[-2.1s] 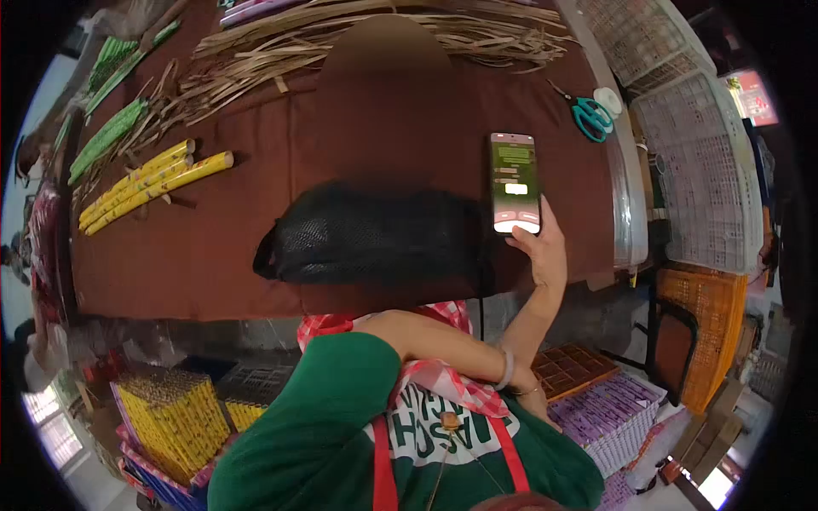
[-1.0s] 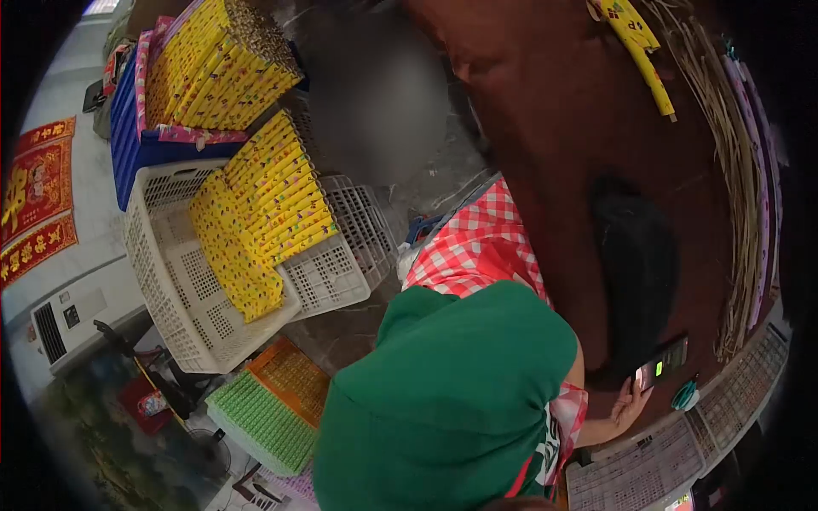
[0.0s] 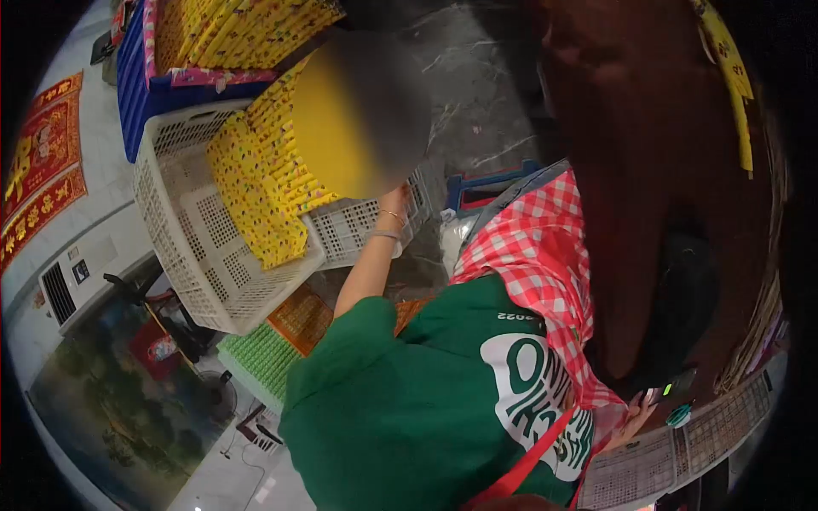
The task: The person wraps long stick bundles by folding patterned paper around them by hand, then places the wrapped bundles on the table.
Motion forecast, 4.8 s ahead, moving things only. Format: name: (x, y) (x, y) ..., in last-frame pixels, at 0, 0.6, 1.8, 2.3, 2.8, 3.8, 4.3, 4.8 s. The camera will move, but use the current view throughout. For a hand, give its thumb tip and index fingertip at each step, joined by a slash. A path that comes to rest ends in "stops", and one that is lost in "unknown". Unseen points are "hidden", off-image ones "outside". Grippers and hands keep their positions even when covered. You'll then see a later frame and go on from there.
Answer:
yellow patterned paper roll: hidden (332, 198) (656, 346) (725, 309) (715, 294) (709, 341) (720, 307) (692, 159)
smartphone: (672, 387) hidden (667, 380) (668, 384) (668, 383) (659, 401) (648, 396) (666, 413)
left hand: (399, 174)/(405, 180) (345, 182)/(359, 183) (642, 371)/(683, 305) (711, 341)/(713, 330) (685, 347)/(695, 330) (679, 367)/(677, 351) (680, 364)/(689, 347) (679, 301)/(677, 296)
right hand: (642, 408)/(652, 402) (640, 416)/(649, 402) (648, 394)/(655, 389) (649, 397)/(659, 392) (650, 398)/(658, 394) (641, 413)/(653, 413) (629, 414)/(636, 417) (753, 213)/(767, 203)

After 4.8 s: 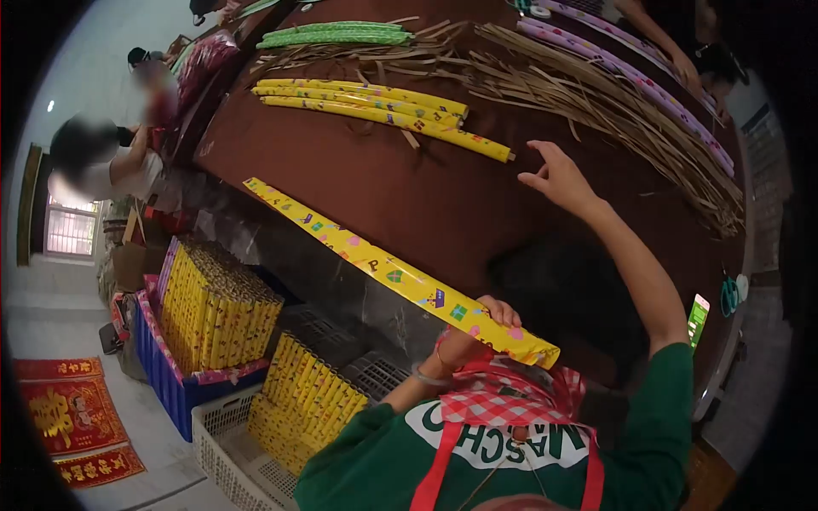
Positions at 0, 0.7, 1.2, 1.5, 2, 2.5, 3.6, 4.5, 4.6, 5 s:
yellow patterned paper roll: (396, 276) (311, 238) (325, 246) (365, 238) (440, 219) (480, 154) (518, 161) (505, 158) (503, 159) (471, 156)
yellow wrapped stick bundle: (394, 119) (334, 106) (324, 106) stops
left hand: (486, 326)/(495, 321) (425, 306)/(440, 295) (417, 284)/(430, 277) (433, 264)/(441, 260) (503, 245)/(516, 249) (567, 174)/(562, 161) (589, 198)/(593, 179) (586, 196)/(587, 183) (586, 194)/(587, 182) (579, 192)/(585, 181)
right hand: (528, 176)/(531, 148) (434, 134)/(460, 96) (402, 122)/(429, 92) (488, 197)/(478, 208) (555, 261)/(539, 258) (607, 197)/(610, 168) (639, 211)/(641, 206) (638, 214)/(626, 213) (638, 217)/(630, 220) (631, 227)/(631, 236)

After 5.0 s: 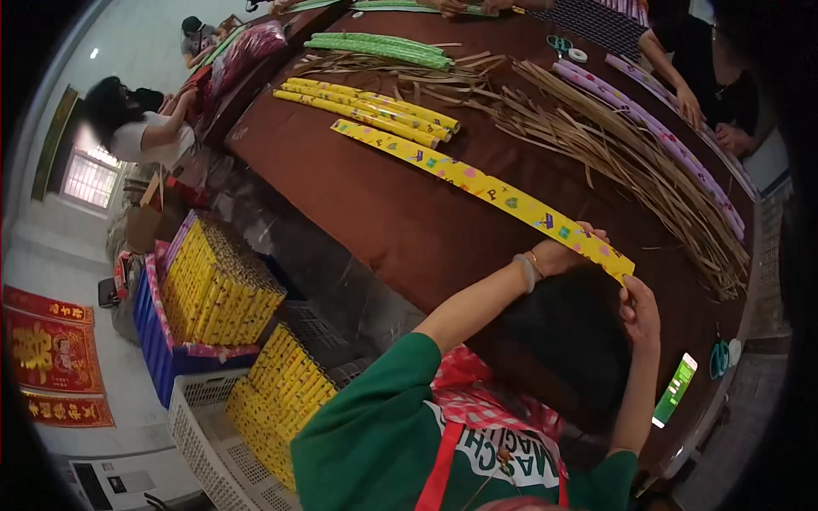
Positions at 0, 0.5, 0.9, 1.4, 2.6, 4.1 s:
yellow patterned paper roll: (486, 188) (486, 190) (504, 202) (503, 202) (506, 203) (504, 181)
left hand: (582, 237)/(590, 227) (581, 235)/(590, 229) (580, 234)/(595, 231) (580, 230)/(592, 229) (576, 236)/(590, 232) (575, 260)/(578, 253)
right hand: (628, 277)/(627, 286) (621, 284)/(618, 292) (623, 290)/(619, 298) (618, 300)/(612, 306) (617, 295)/(609, 299) (624, 254)/(621, 231)

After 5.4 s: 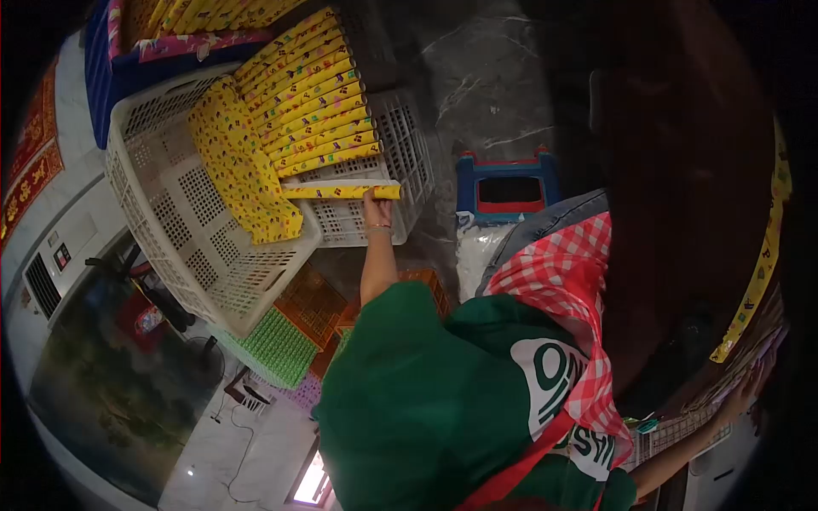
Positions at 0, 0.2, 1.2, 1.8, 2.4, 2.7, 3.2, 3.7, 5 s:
yellow patterned paper roll: (340, 192) (343, 203) (632, 283) (760, 284) (759, 208) (760, 223) (763, 265) stops
yellow patterned paper roll: hidden hidden hidden hidden hidden (330, 162) (330, 159) (328, 202) hidden
left hand: (367, 188)/(372, 184) (370, 203)/(376, 197) (664, 435)/(694, 414) (716, 410)/(736, 389) (586, 225)/(600, 211) (393, 174)/(399, 174) (339, 149)/(351, 140) (349, 208)/(353, 197) (685, 383)/(693, 386)
right hand: (749, 371)/(762, 356) (750, 368)/(763, 355) (702, 432)/(737, 424) (700, 414)/(713, 417) (706, 365)/(715, 368) (705, 365)/(719, 363) (742, 383)/(754, 375) (751, 381)/(761, 373) (689, 396)/(698, 372)

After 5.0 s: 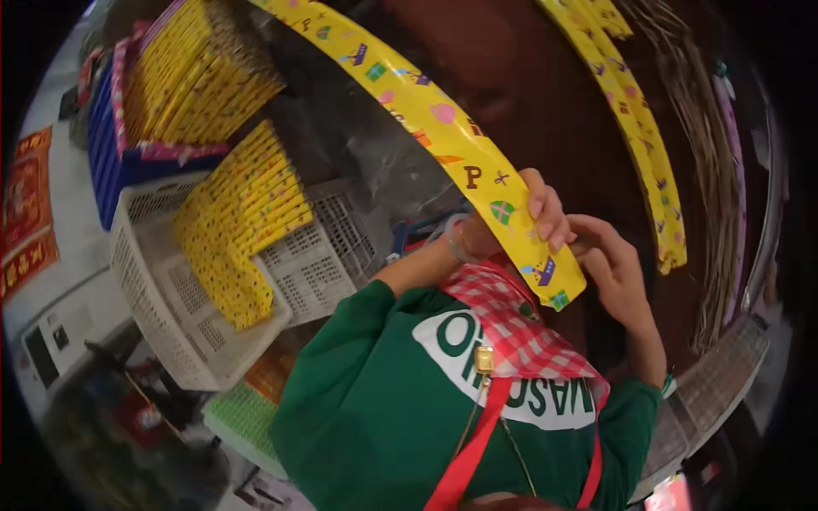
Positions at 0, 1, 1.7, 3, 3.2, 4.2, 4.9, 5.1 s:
yellow patterned paper roll: (643, 121) (643, 121) (643, 121) (643, 121) (643, 121) (645, 102) (627, 86) (621, 80)
yellow patterned paper roll: (435, 121) (671, 174) (662, 146) (634, 124) (634, 126) (600, 72) (590, 69) (582, 61)
left hand: (494, 201)/(530, 212) (641, 257)/(641, 251) (638, 260)/(635, 253) (632, 201)/(650, 191) (635, 196)/(650, 191) (635, 193)/(646, 183) (627, 187)/(638, 175) (619, 176)/(629, 162)
right hand: (588, 251)/(574, 223) (651, 267)/(657, 252) (659, 247)/(665, 236) (621, 309)/(630, 299) (645, 293)/(654, 289) (661, 254)/(666, 254) (672, 240)/(674, 229) (670, 230)/(670, 220)

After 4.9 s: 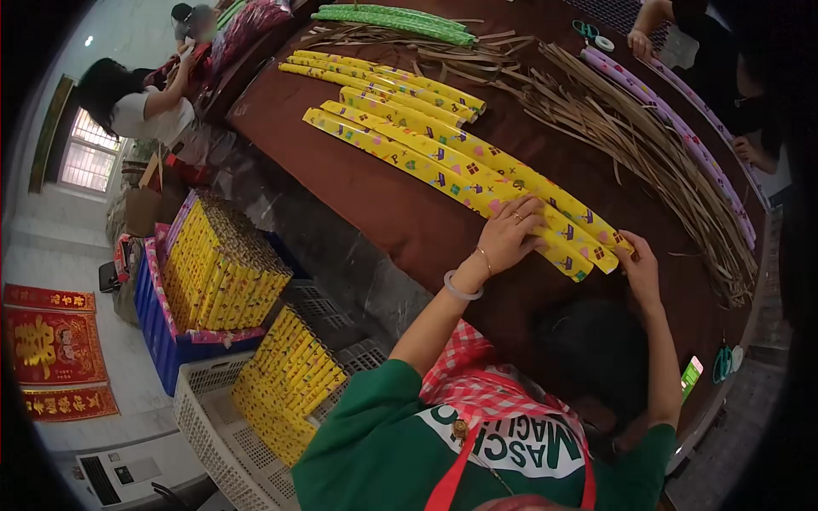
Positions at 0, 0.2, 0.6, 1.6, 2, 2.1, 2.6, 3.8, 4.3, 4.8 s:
yellow patterned paper roll: (496, 158) (488, 158) (480, 153) (493, 158) stops
yellow patterned paper roll: (445, 180) (436, 179) (434, 177) (464, 196) stops
yellow patterned paper roll: hidden hidden hidden hidden hidden hidden (316, 388) (309, 402) (261, 387) (415, 378)
left hand: (540, 242)/(541, 226) (526, 240)/(526, 222) (527, 239)/(528, 219) (529, 239)/(538, 210) (530, 239)/(539, 206) (529, 238)/(537, 204) (388, 344)/(381, 339) (336, 415)/(344, 407) (289, 409)/(290, 395) (426, 375)/(423, 349)
right hand: (620, 246)/(621, 234) (611, 241)/(611, 230) (599, 235)/(602, 223) (618, 228)/(615, 218) (635, 269)/(633, 255) (632, 292)/(631, 277) (462, 364)/(456, 355) (442, 334)/(441, 330) (428, 336)/(423, 328) (483, 389)/(498, 332)

